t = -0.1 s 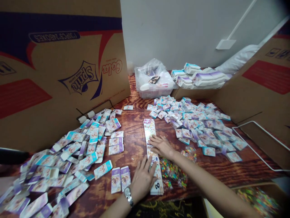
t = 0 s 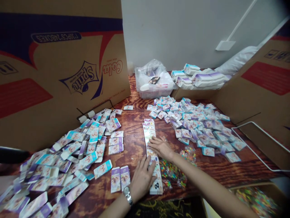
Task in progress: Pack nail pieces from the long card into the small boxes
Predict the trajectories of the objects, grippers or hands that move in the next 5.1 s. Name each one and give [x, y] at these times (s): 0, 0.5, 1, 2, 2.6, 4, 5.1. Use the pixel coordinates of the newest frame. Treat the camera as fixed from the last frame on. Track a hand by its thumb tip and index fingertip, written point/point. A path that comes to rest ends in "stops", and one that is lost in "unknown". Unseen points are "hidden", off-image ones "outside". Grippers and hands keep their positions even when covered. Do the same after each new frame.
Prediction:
long nail sticker card: [153, 156] [151, 145] [145, 158] [145, 159] [145, 161] [164, 147] [145, 195]
small clear packet of colorful beads: [164, 140] [164, 140] [164, 140] [164, 140] [164, 140] [165, 151] hidden
left hand: [154, 176]/[156, 161] [149, 155]/[150, 159] [143, 153]/[147, 152] [147, 160]/[147, 156] [147, 158]/[145, 154] unknown
right hand: [151, 148]/[147, 145] [157, 137]/[151, 137] [151, 169]/[144, 168] [146, 156]/[144, 155] [148, 167]/[146, 167] [165, 149]/[163, 147] [152, 204]/[147, 194]

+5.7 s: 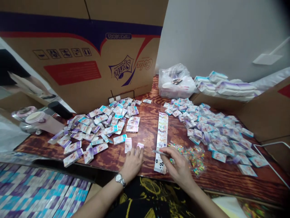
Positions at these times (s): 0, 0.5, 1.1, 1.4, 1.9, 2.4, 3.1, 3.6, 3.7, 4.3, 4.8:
small purple and white box: [140, 148] [144, 146] [147, 140] [149, 140] [150, 139] [153, 140] [153, 141] [155, 139] [155, 138] [155, 134] [153, 134]
long nail sticker card: [159, 152] [159, 136] [156, 135] hidden hidden hidden hidden hidden hidden hidden hidden
left hand: [142, 159]/[144, 149] [139, 139]/[144, 140] [144, 134]/[147, 136] [146, 134]/[148, 135] [148, 132]/[150, 134] [149, 144]/[154, 135] [149, 143]/[155, 135] [150, 142]/[157, 134] [151, 142]/[158, 134] [152, 138]/[156, 131] [151, 139]/[153, 126]
right hand: [163, 156]/[160, 151] [165, 140]/[160, 136] [161, 141]/[154, 139] [159, 135]/[157, 135] [159, 139]/[157, 134] [157, 138]/[157, 133] [155, 140]/[156, 135] [155, 138]/[155, 132] [155, 138]/[154, 132] [157, 133]/[157, 129] [156, 132]/[154, 132]

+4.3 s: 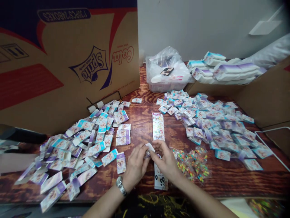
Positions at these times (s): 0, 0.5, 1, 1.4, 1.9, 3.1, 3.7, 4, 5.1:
small purple and white box: [149, 150] [146, 151] [148, 151] [148, 151] [147, 153] [147, 153] [196, 125] hidden hidden
long nail sticker card: [159, 149] [159, 149] [159, 149] [159, 149] [159, 149] [159, 149] [159, 150] [160, 150] [153, 152]
left hand: [146, 157]/[149, 147] [144, 157]/[144, 142] [147, 156]/[143, 141] [147, 157]/[145, 142] [146, 157]/[146, 144] [145, 156]/[143, 141] [155, 161]/[154, 144] [159, 167]/[160, 156] [146, 146]/[149, 148]
right hand: [151, 151]/[150, 145] [149, 150]/[147, 148] [152, 153]/[152, 142] [151, 152]/[149, 145] [151, 149]/[147, 146] [151, 156]/[148, 147] [191, 134]/[185, 129] [160, 142]/[160, 129] [155, 165]/[151, 166]

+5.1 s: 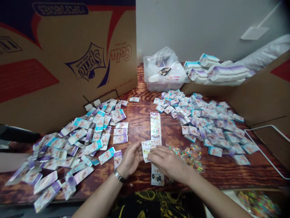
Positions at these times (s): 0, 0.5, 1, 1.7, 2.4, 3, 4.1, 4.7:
small purple and white box: [118, 159] [118, 159] [118, 159] [118, 159] [118, 159] [118, 161] [137, 157] [143, 152]
long nail sticker card: [150, 150] [149, 149] [166, 150] [176, 129] [172, 121] [169, 124] [144, 149] hidden
small clear packet of colorful beads: hidden hidden hidden [167, 132] [168, 125] hidden [143, 148] [144, 148]
left hand: [144, 143]/[147, 145] [149, 153]/[151, 147] [149, 155]/[149, 151] [151, 158]/[151, 155] [151, 159]/[151, 156] [124, 168]/[116, 156] [134, 148]/[140, 152] [142, 159]/[143, 146]
right hand: [152, 161]/[148, 162] [150, 148]/[148, 146] [162, 155]/[161, 156] [176, 128]/[175, 131] [172, 121]/[171, 123] [168, 125]/[171, 125] [149, 155]/[141, 154] [147, 151]/[147, 147]

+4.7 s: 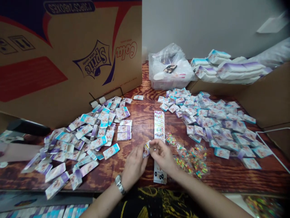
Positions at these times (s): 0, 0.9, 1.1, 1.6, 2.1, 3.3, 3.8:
left hand: [145, 157]/[146, 143] [145, 157]/[150, 146] [144, 157]/[149, 144] [146, 155]/[146, 141] [145, 156]/[146, 142] [159, 166]/[161, 155] [158, 166]/[161, 154]
right hand: [151, 148]/[150, 145] [152, 149]/[150, 144] [152, 148]/[149, 146] [154, 153]/[147, 145] [154, 153]/[151, 142] [164, 138]/[163, 126] [159, 142]/[155, 133]

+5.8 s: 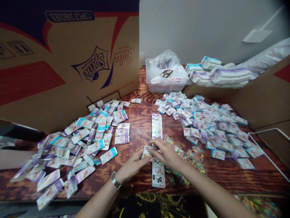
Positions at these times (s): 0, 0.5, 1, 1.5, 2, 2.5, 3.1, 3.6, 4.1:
small blue and white box: [108, 155] [108, 155] [108, 155] [108, 155] [110, 154] [130, 156] [135, 155] [140, 151] [141, 151]
long nail sticker card: [149, 152] [152, 155] [167, 138] [172, 134] [155, 138] [139, 145] hidden hidden hidden
left hand: [150, 155]/[153, 153] [153, 157]/[156, 156] [175, 162]/[171, 147] [155, 164]/[156, 153] [111, 161]/[114, 153] [126, 150]/[131, 150] [133, 145]/[137, 147] [140, 157]/[141, 144] [141, 156]/[142, 142]
right hand: [151, 150]/[149, 147] [155, 161]/[153, 161] [168, 137]/[168, 137] [172, 134]/[170, 134] [157, 141]/[153, 139] [144, 151]/[137, 149] [144, 150]/[139, 148] [144, 148]/[143, 144] [148, 152]/[143, 149]

